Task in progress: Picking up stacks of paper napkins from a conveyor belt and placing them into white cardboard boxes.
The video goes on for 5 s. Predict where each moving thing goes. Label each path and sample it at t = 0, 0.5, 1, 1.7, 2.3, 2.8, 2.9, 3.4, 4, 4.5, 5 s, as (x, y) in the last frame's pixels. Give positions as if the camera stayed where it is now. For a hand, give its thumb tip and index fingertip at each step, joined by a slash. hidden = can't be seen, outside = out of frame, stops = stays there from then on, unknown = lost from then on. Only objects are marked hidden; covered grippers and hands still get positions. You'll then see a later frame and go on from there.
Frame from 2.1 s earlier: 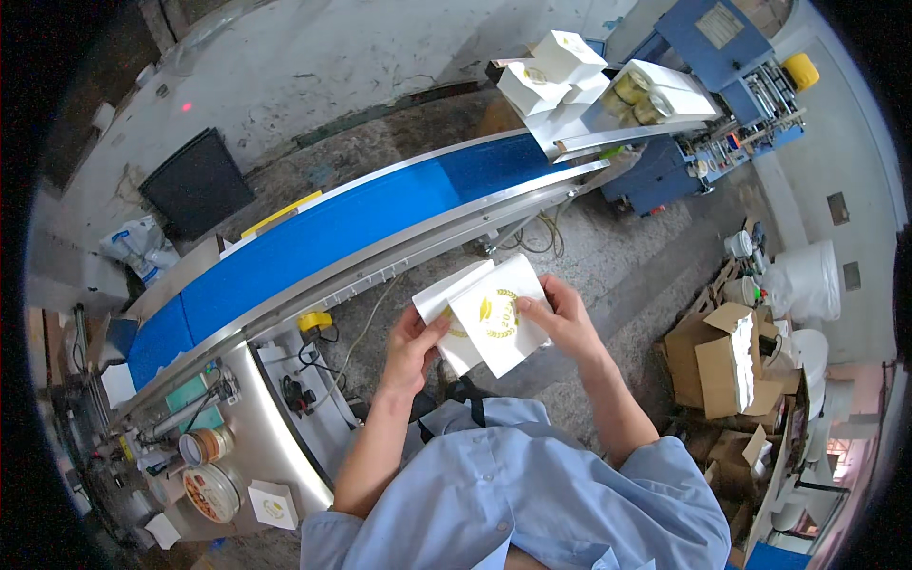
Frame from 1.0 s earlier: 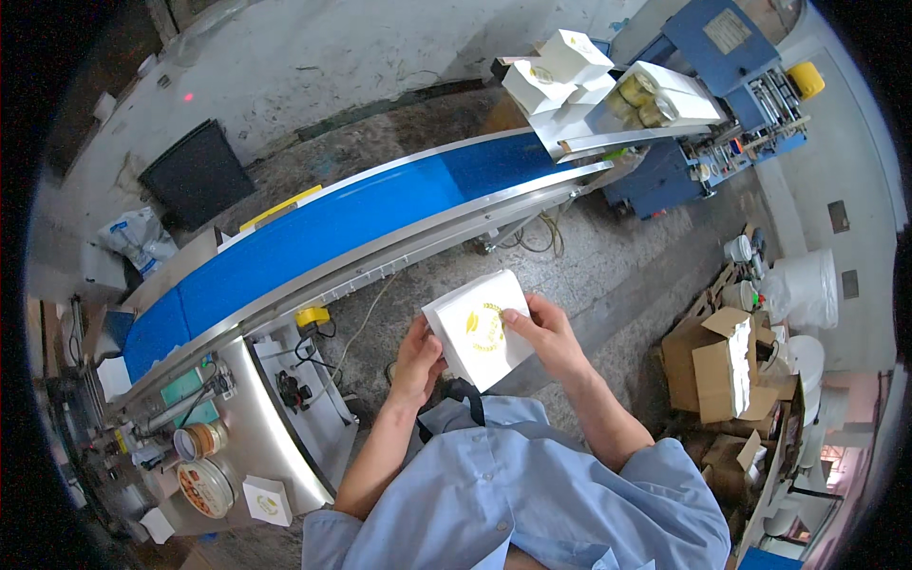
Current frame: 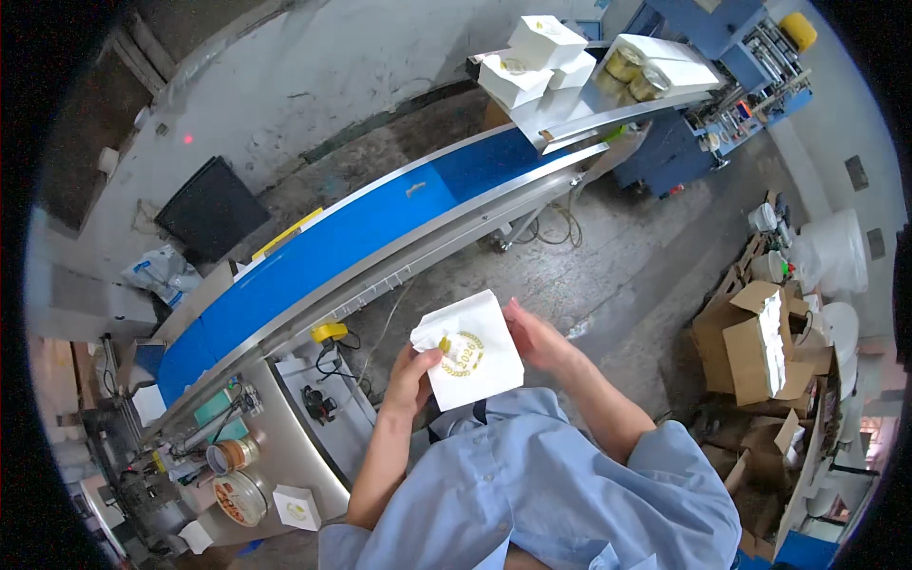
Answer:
white napkin stack with gold print: (467, 351) (445, 376) (358, 407) (173, 415) (167, 386) (168, 393) (159, 390) (159, 390) hidden hidden hidden
left hand: (439, 351)/(448, 332) (418, 369)/(419, 362) (341, 393)/(330, 385) (177, 420)/(175, 414) (164, 386)/(171, 386) (159, 389)/(163, 396) (145, 396)/(147, 405) (231, 362)/(233, 356) (480, 283)/(483, 289) (622, 178)/(615, 183) (648, 109)/(644, 112)
right hand: (516, 298)/(486, 314) (481, 356)/(455, 340) (368, 388)/(359, 332) (168, 391)/(170, 362) (167, 374)/(184, 364) (174, 368)/(188, 353) (177, 368)/(188, 354) (245, 336)/(252, 322) (533, 274)/(529, 263) (632, 229)/(625, 227) (669, 173)/(663, 176)

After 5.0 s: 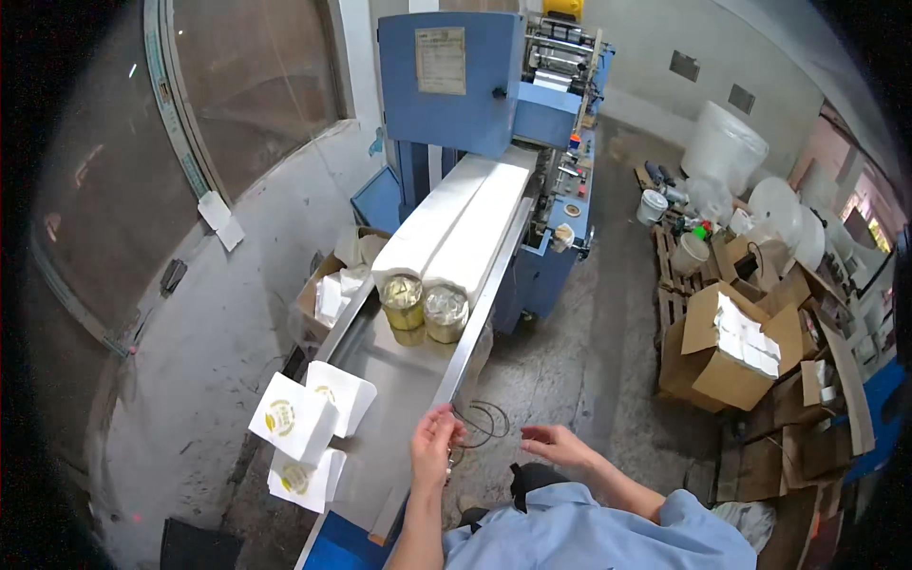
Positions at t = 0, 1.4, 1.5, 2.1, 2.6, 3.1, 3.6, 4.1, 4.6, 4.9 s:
white napkin stack with gold print: hidden (396, 265) (396, 265) (403, 269) (399, 280) (352, 318) (375, 318) (455, 349) (495, 419) (495, 480)
yellow tape-wrapped cylindrical weight: (402, 301) (391, 315) (389, 314) (496, 238) (484, 257) (390, 294) (403, 283) stops
left hand: (452, 416)/(453, 408) (345, 333)/(354, 339) (344, 340)/(355, 345) (404, 256)/(359, 280) (394, 276)/(358, 288) (348, 352)/(304, 344) (372, 355)/(338, 333) (428, 372)/(411, 361) (480, 426)/(440, 427) (481, 488)/(436, 490)
right hand: (527, 445)/(526, 432) (414, 324)/(374, 304) (412, 321)/(374, 302) (508, 195)/(486, 209) (494, 207)/(470, 225) (399, 286)/(375, 259) (402, 276)/(383, 258) (460, 296)/(447, 320) (499, 381)/(478, 388) (488, 451)/(467, 445)

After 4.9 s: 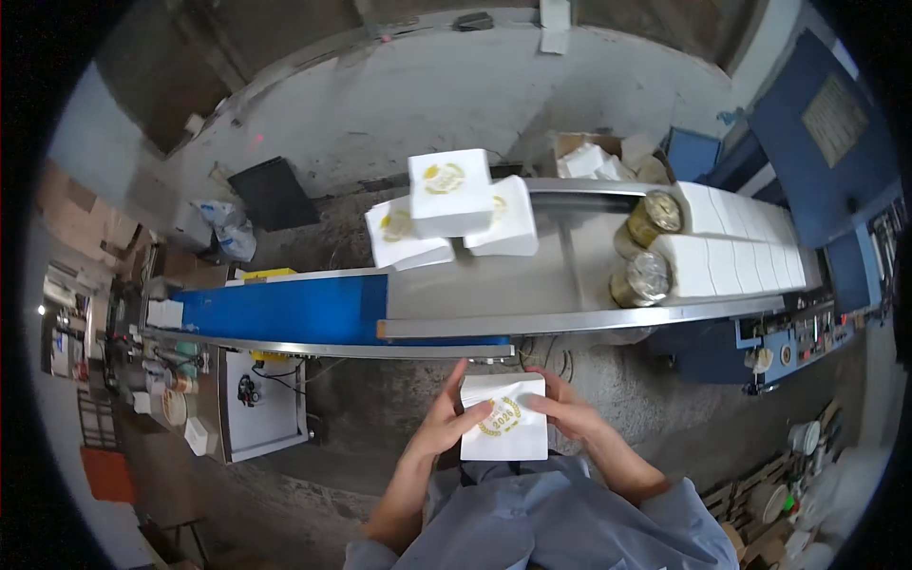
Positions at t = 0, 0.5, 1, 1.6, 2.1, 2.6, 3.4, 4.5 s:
white napkin stack with gold print: (503, 418) (284, 399) (182, 310) (191, 320) stops
white napkin stack with gold print: (450, 191) (450, 191) (450, 191) (450, 191) (450, 191) (450, 191) (460, 180) (204, 313)
left hand: (490, 407)/(469, 364) (280, 414)/(277, 387) (239, 443)/(242, 449) (259, 445)/(266, 454) (248, 419)/(252, 416) (260, 306)/(279, 300) (438, 189)/(450, 194) (212, 313)/(221, 315)
right hand: (533, 398)/(531, 372) (299, 381)/(320, 351) (189, 302)/(199, 294) (194, 313)/(211, 305) (201, 317)/(206, 318) (349, 280)/(369, 268) (475, 197)/(499, 185) (220, 309)/(235, 305)

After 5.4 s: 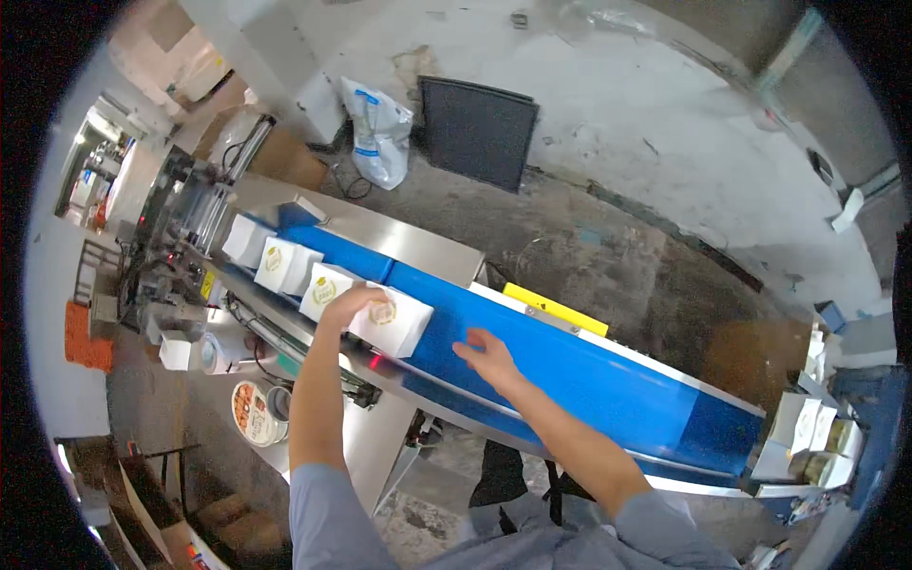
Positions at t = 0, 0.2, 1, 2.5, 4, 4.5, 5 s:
white napkin stack with gold print: hidden hidden (791, 406) (457, 353) (495, 363) stops
white napkin stack with gold print: hidden hidden (818, 417) hidden (801, 417) (753, 406) (577, 392)
left hand: (393, 294)/(396, 293) (370, 275)/(364, 258) (785, 396)/(770, 392) (461, 339)/(451, 325) (766, 400)/(749, 385) (749, 383)/(740, 384) (577, 371)/(576, 371)
right hand: (464, 344)/(479, 330) (511, 383)/(515, 366) (831, 411)/(822, 404) (470, 357)/(474, 352) (828, 420)/(817, 413) (777, 404)/(765, 394) (606, 388)/(590, 376)

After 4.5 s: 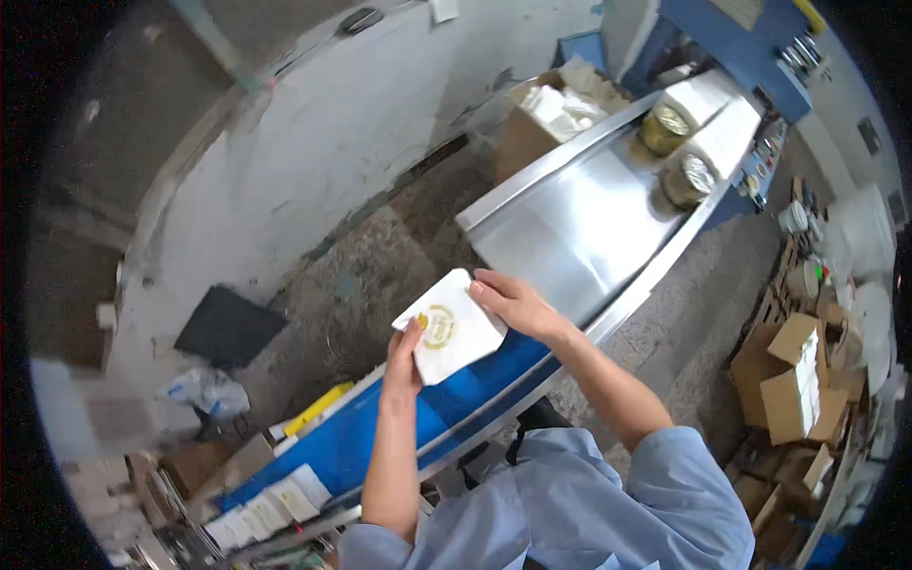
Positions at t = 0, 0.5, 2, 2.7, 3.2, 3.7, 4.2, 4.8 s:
white napkin stack with gold print: (449, 326) (348, 459) (344, 474) stops
white napkin stack with gold print: hidden hidden hidden (706, 157) (706, 157) (699, 153) (709, 156) (655, 204)
silvery tape-wrapped cylindrical weight: (687, 180) (687, 180) (687, 180) (687, 180) (686, 187) (765, 161) (761, 185) (686, 183)
left hand: (416, 322)/(432, 315) (336, 449)/(347, 441) (517, 386)/(488, 361) (652, 152)/(636, 154) (631, 124)/(622, 129) (702, 159)/(670, 167) (708, 164)/(675, 148) (644, 215)/(597, 193)
right hand: (475, 287)/(479, 276) (350, 446)/(358, 432) (640, 409)/(626, 401) (719, 272)/(710, 263) (701, 206)/(682, 164) (783, 175)/(759, 131) (782, 189)/(754, 156) (703, 190)/(693, 147)

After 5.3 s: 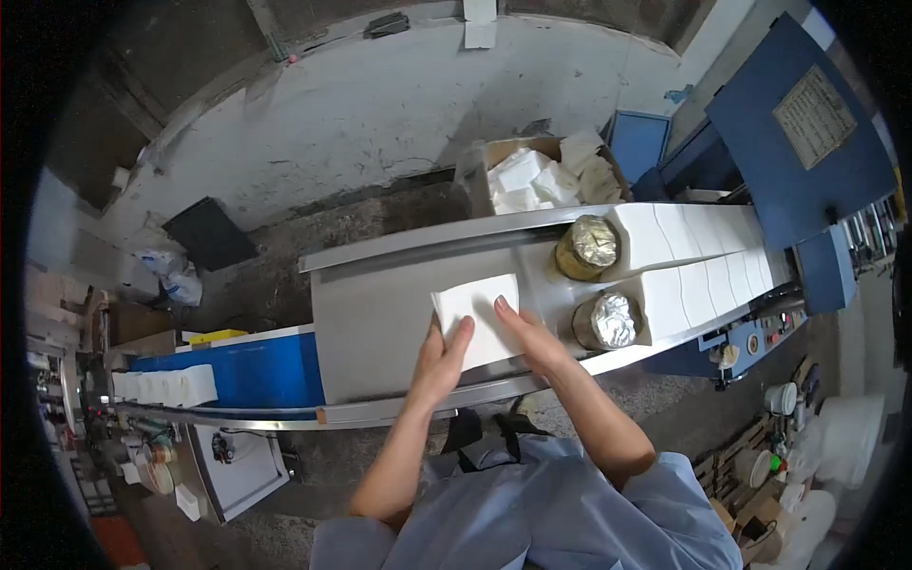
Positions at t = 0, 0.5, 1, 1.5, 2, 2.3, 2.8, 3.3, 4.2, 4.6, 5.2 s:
white napkin stack with gold print: (479, 321) (545, 324) (585, 362) (457, 440) (365, 459) (320, 473) (310, 527) (316, 510) (214, 394) (230, 391) (223, 390)
left hand: (469, 323)/(449, 307) (553, 385)/(511, 327) (592, 407)/(557, 349) (411, 445)/(409, 400) (334, 469)/(341, 431) (295, 452)/(314, 426) (283, 457)/(312, 440) (277, 424)/(314, 411) (207, 396)/(212, 368) (224, 390)/(232, 378) (220, 388)/(222, 380)
right hand: (503, 306)/(496, 313) (553, 389)/(548, 336) (591, 375)/(557, 345) (526, 406)/(478, 395) (420, 428)/(396, 420) (370, 477)/(342, 408) (335, 524)/(262, 469) (349, 509)/(292, 461) (216, 359)/(236, 355) (230, 376)/(258, 358) (233, 373)/(255, 354)

